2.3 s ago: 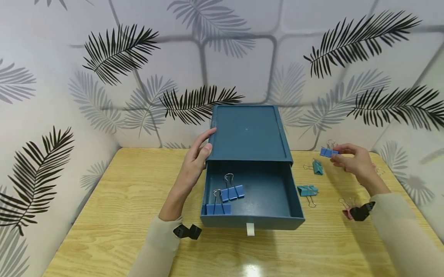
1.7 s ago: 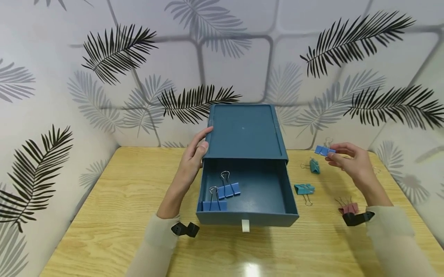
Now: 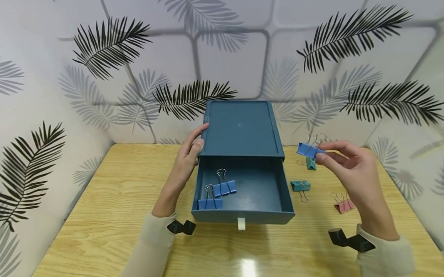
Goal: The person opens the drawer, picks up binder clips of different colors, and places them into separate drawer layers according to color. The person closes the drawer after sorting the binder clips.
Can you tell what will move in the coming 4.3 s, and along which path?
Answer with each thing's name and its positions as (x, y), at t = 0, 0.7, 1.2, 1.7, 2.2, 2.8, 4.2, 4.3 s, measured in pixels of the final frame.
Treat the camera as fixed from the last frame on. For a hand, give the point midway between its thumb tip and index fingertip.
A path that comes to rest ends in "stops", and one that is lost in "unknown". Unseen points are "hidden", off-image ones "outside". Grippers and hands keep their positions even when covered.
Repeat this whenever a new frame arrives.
blue binder clip: (309, 151) (282, 168) (267, 176) (250, 180) (246, 185) stops
right hand: (312, 152) (289, 169) (275, 174) (256, 174) (250, 178) (251, 175) (267, 215) (262, 220)

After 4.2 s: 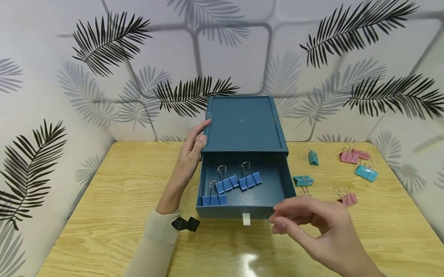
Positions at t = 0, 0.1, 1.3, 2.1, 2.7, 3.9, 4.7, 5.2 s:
dark blue drawer with white tab: (247, 198) (247, 198) (246, 194) (246, 174) (245, 162) stops
right hand: (272, 212) (267, 217) (247, 212) (246, 182) (243, 166) (242, 181) stops

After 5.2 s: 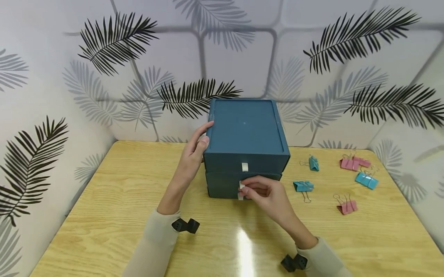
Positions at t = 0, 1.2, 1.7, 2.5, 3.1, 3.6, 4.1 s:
dark blue drawer with white tab: (243, 182) (243, 195) (243, 202) stops
right hand: (241, 183) (241, 214) (242, 227) (247, 230) (288, 200) (298, 171) (297, 172)

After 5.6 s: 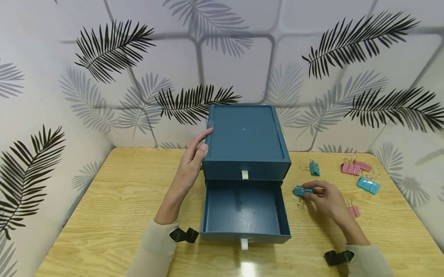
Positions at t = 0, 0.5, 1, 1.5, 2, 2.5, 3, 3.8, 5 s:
teal binder clip: (303, 191) (306, 184) (311, 185) (307, 179) (310, 180) (309, 182) (305, 186) (294, 200) (235, 210)
right hand: (298, 186) (303, 177) (307, 172) (305, 173) (304, 173) (305, 175) (303, 180) (293, 193) (239, 202)

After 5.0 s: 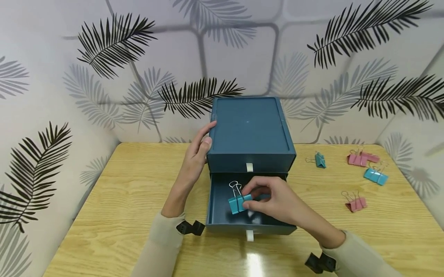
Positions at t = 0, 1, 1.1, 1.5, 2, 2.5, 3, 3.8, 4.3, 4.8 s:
teal binder clip: (239, 203) (224, 212) stops
right hand: (243, 196) (231, 202) (230, 202) (231, 202) (240, 191) (261, 177) (288, 167) (317, 146) (317, 147) (315, 150)

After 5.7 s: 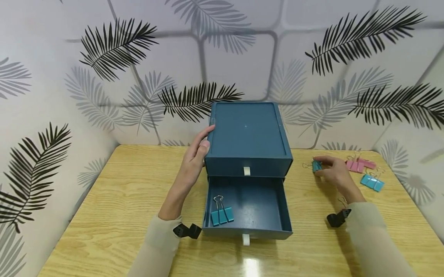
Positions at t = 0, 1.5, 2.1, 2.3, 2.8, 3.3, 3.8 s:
teal binder clip: (316, 166) (328, 163) (326, 163) (323, 163) (324, 161) (322, 162) (314, 166)
right hand: (308, 164) (314, 157) (315, 161) (313, 161) (317, 159) (316, 159) (312, 161)

